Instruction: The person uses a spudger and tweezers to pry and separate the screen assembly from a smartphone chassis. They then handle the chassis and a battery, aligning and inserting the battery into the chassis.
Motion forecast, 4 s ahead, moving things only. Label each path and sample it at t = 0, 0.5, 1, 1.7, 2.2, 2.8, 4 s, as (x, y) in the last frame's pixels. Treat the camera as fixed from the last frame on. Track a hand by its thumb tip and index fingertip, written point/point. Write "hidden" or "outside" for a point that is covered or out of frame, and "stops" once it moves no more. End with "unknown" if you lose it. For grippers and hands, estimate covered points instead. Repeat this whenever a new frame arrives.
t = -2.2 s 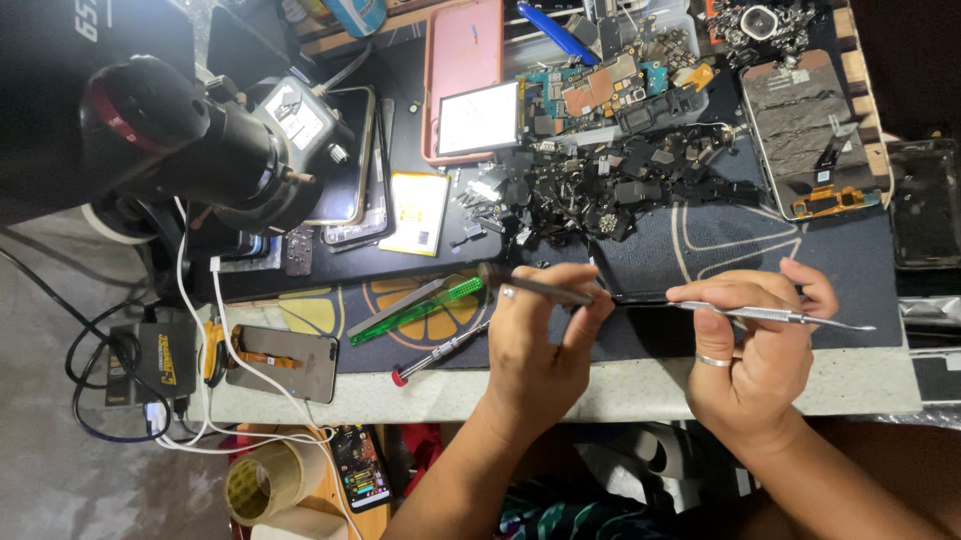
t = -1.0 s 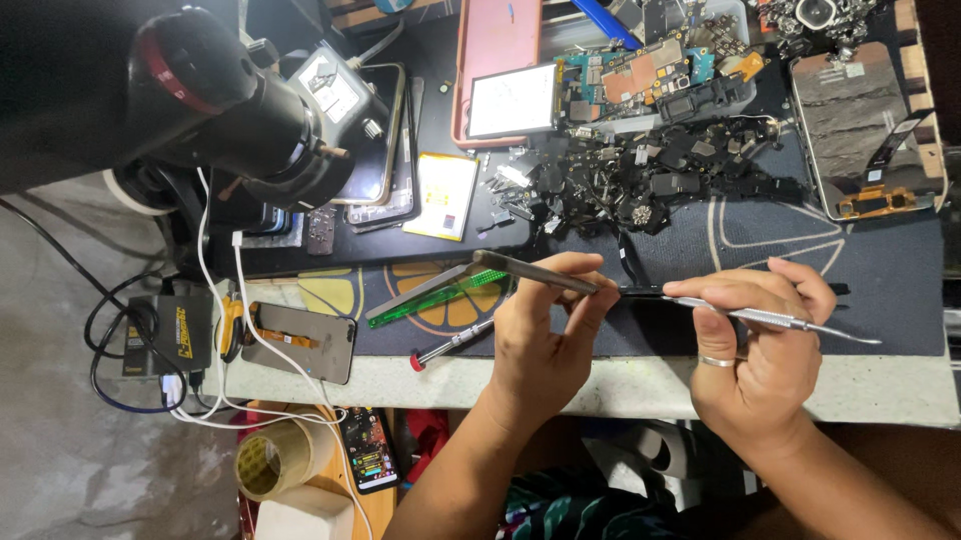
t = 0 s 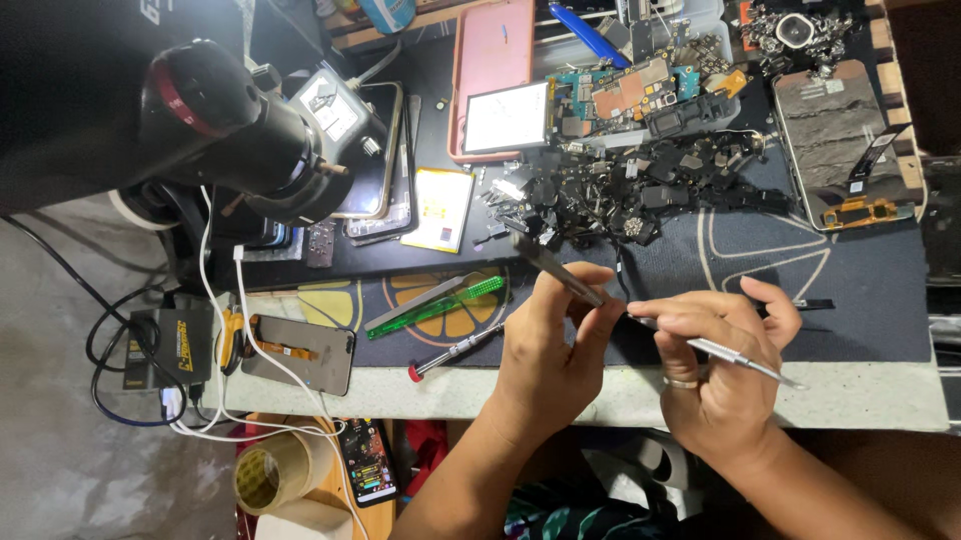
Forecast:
dark metal precision screwdriver: (559, 270) (556, 357) (531, 269) (552, 323) (538, 314) (496, 366) (505, 319)
silver metal spudger: (715, 349) (722, 342) (691, 361) (697, 360) (700, 368) (698, 369) (694, 378)
black phone screen assembly: (721, 307) (704, 306) (715, 305) (715, 307) (714, 304) (701, 303) (706, 304)
phone chassis with orange flex cable: (721, 303) (711, 303) (715, 303) (714, 304) (714, 301) (701, 298) (706, 301)
left hand: (613, 305)/(596, 275) (601, 326)/(590, 316) (591, 303)/(576, 272) (593, 316)/(587, 298) (590, 311)/(581, 294) (575, 324)/(554, 313) (575, 310)/(569, 303)
right hand: (654, 323)/(666, 314) (657, 319)/(672, 309) (638, 329)/(652, 324) (642, 328)/(653, 323) (642, 330)/(654, 325) (641, 329)/(657, 326) (638, 335)/(650, 331)

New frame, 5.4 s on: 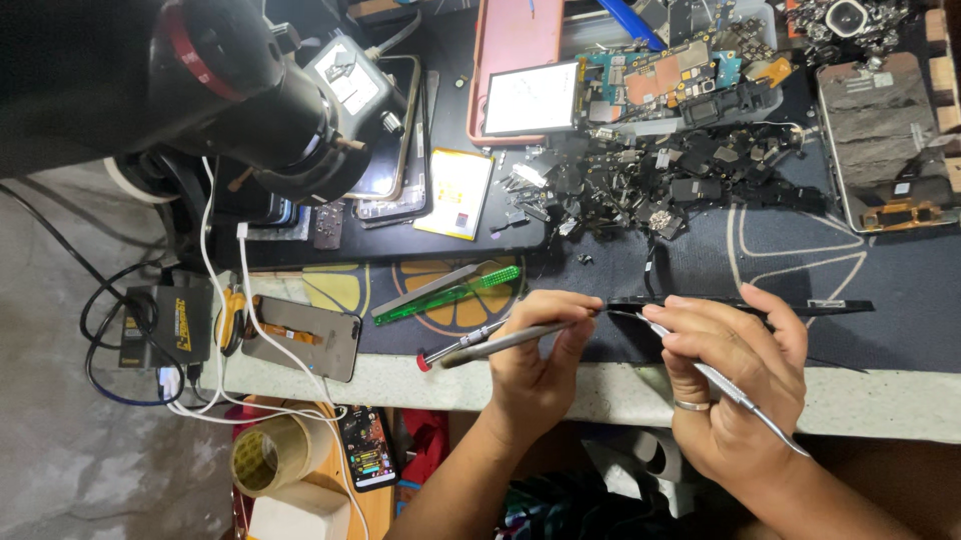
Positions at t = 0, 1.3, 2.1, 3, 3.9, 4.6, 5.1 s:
dark metal precision screwdriver: (508, 341) (478, 325) stops
silver metal spudger: (721, 382) (788, 375) (777, 385) (490, 358) (502, 335) stops
black phone screen assembly: (736, 307) (734, 316) (754, 319) (728, 314) (749, 323) (739, 339) (854, 325)
phone chassis with orange flex cable: (736, 303) (738, 308) (755, 312) (732, 306) (750, 314) (743, 308) (869, 261)
left hand: (586, 322)/(578, 313) (432, 351)/(433, 325) (506, 354)/(516, 341) (492, 368)/(510, 338) (634, 347)/(654, 312) (651, 352)/(650, 297) (713, 352)/(779, 223)
right hand: (661, 338)/(679, 334) (718, 336)/(742, 333) (708, 353)/(724, 348) (649, 343)/(673, 342) (672, 356)/(700, 341) (761, 351)/(784, 336) (890, 295)/(901, 296)

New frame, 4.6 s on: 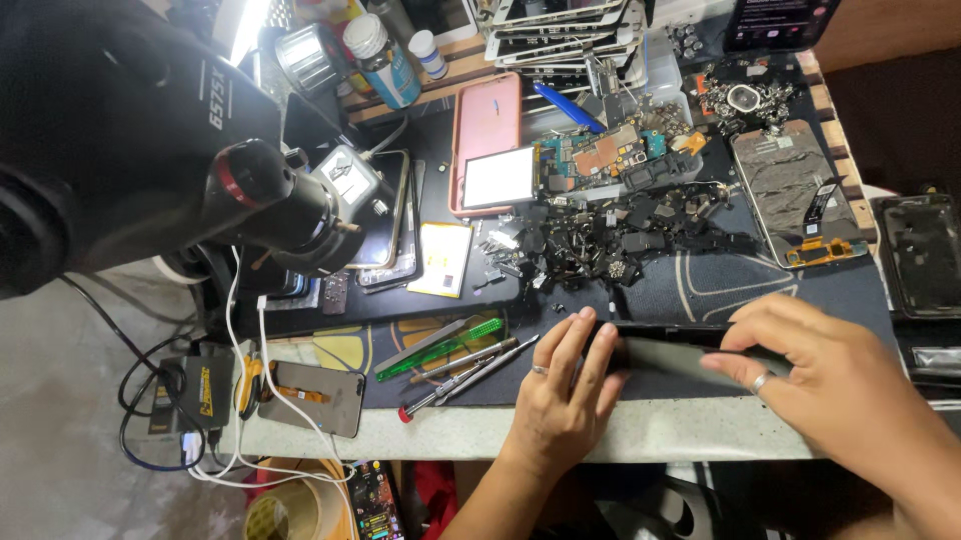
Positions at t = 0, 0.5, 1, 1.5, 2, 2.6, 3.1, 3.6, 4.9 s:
black phone screen assembly: (694, 360) (777, 340) (782, 285) (748, 242) (759, 251) (763, 261) (758, 256) (712, 249) (615, 195)
phone chassis with orange flex cable: (694, 333) (794, 281) (819, 175) (821, 158) (840, 179) (848, 197) (844, 211) (839, 231) (868, 222)
left hand: (621, 377)/(609, 327) (665, 370)/(692, 259) (676, 347)/(675, 227) (701, 351)/(676, 246) (706, 361)/(676, 252) (713, 365)/(685, 251) (712, 355)/(685, 248) (699, 352)/(687, 240) (635, 319)/(656, 217)
right hand: (716, 371)/(736, 356) (812, 314)/(822, 315) (932, 251)/(864, 208) (729, 327)/(789, 212) (734, 351)/(750, 289) (741, 365)/(757, 309) (748, 355)/(800, 249) (758, 370)/(766, 309) (855, 336)/(831, 292)

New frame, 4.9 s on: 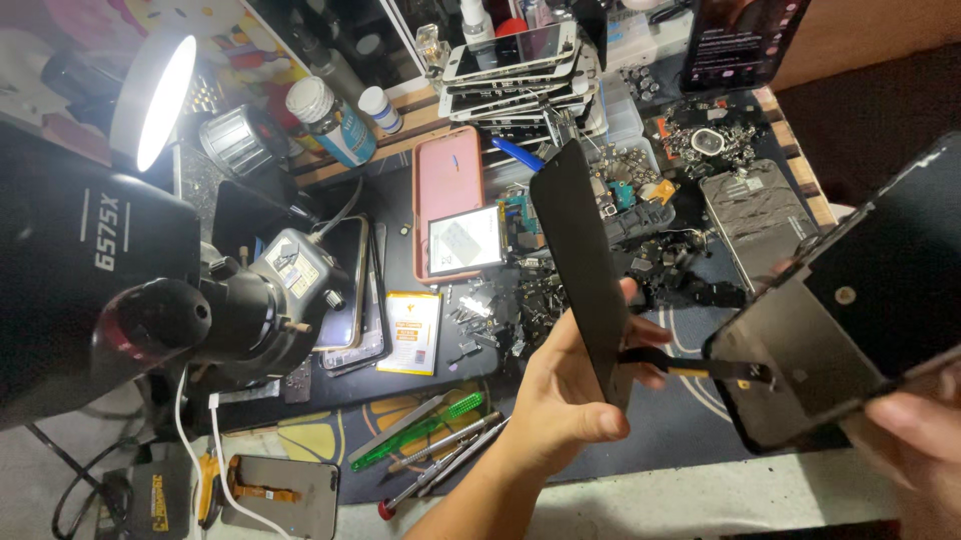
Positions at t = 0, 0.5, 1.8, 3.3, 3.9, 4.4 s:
black phone screen assembly: (580, 270) (498, 261) (740, 312) (668, 371) (702, 297) (575, 314)
phone chassis with orange flex cable: (856, 300) (787, 335) (663, 473) stops
left hand: (615, 424)/(627, 284) (492, 351)/(575, 273) (660, 370)/(735, 423) (566, 313)/(573, 299) (683, 437)/(651, 337) (548, 330)/(562, 286)
right hand: (850, 392)/(817, 339) (748, 434)/(812, 297) (720, 371)/(766, 307) (732, 421)/(707, 311) (700, 389)/(709, 347) (624, 493)/(625, 376)

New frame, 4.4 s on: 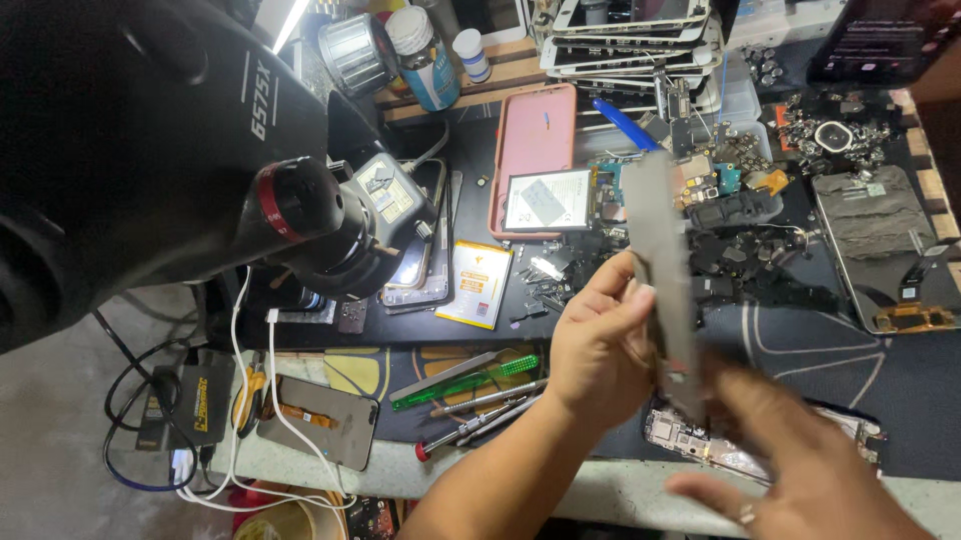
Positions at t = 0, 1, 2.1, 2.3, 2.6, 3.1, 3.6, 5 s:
black phone screen assembly: (664, 285) (618, 321) (683, 362) (592, 417) (241, 443) (288, 435) (344, 411) (339, 424)
phone chassis with orange flex cable: (751, 438) (751, 438) (751, 438) (751, 438) (751, 438) (751, 438) (751, 438) (802, 329)
left hand: (640, 295)/(657, 254) (616, 284)/(672, 292) (628, 469)/(600, 360) (536, 499)/(519, 414) (223, 533)/(197, 480) (226, 473)/(254, 419) (300, 403)/(323, 368) (678, 286)/(684, 247)
right hand: (680, 472)/(702, 358) (665, 483)/(631, 440) (665, 424)/(678, 374) (600, 490)/(590, 447) outside/(532, 539) outside/(543, 539) (620, 526)/(589, 499) (777, 359)/(778, 279)

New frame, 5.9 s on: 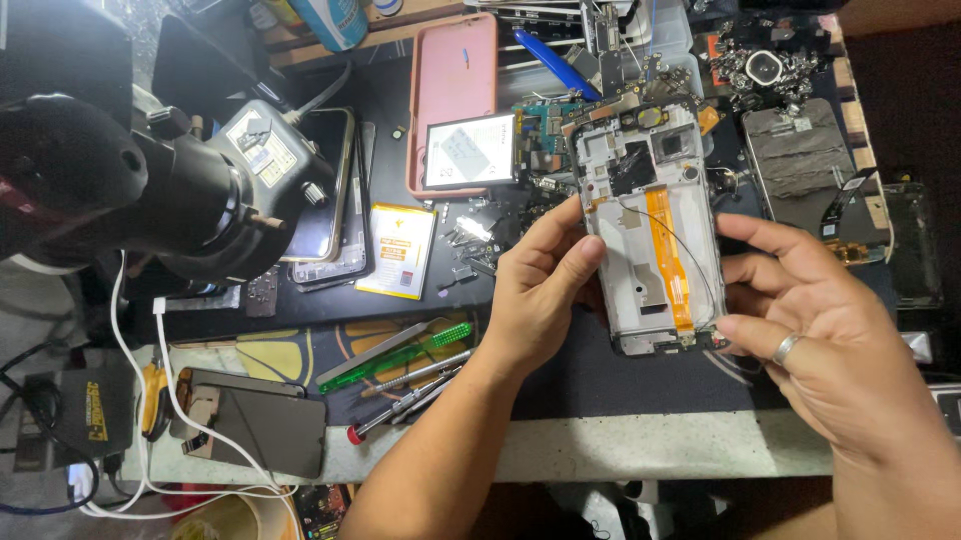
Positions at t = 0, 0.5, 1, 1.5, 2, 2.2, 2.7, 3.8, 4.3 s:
phone chassis with orange flex cable: (649, 228) (652, 224) (650, 227) (648, 229) (656, 234) (653, 230) (662, 195) (656, 175) (660, 177)
left hand: (595, 242)/(600, 191) (597, 245)/(602, 193) (594, 246)/(601, 196) (602, 250)/(609, 201) (610, 257)/(617, 206) (612, 256)/(618, 205) (637, 290)/(586, 183) (624, 274)/(633, 211) (625, 277)/(634, 212)
right hand: (722, 326)/(719, 231) (731, 335)/(723, 229) (722, 332)/(722, 229) (705, 335)/(722, 229) (702, 311)/(724, 229) (709, 307)/(725, 229) (709, 299)/(713, 238) (695, 304)/(694, 281) (693, 306)/(693, 283)

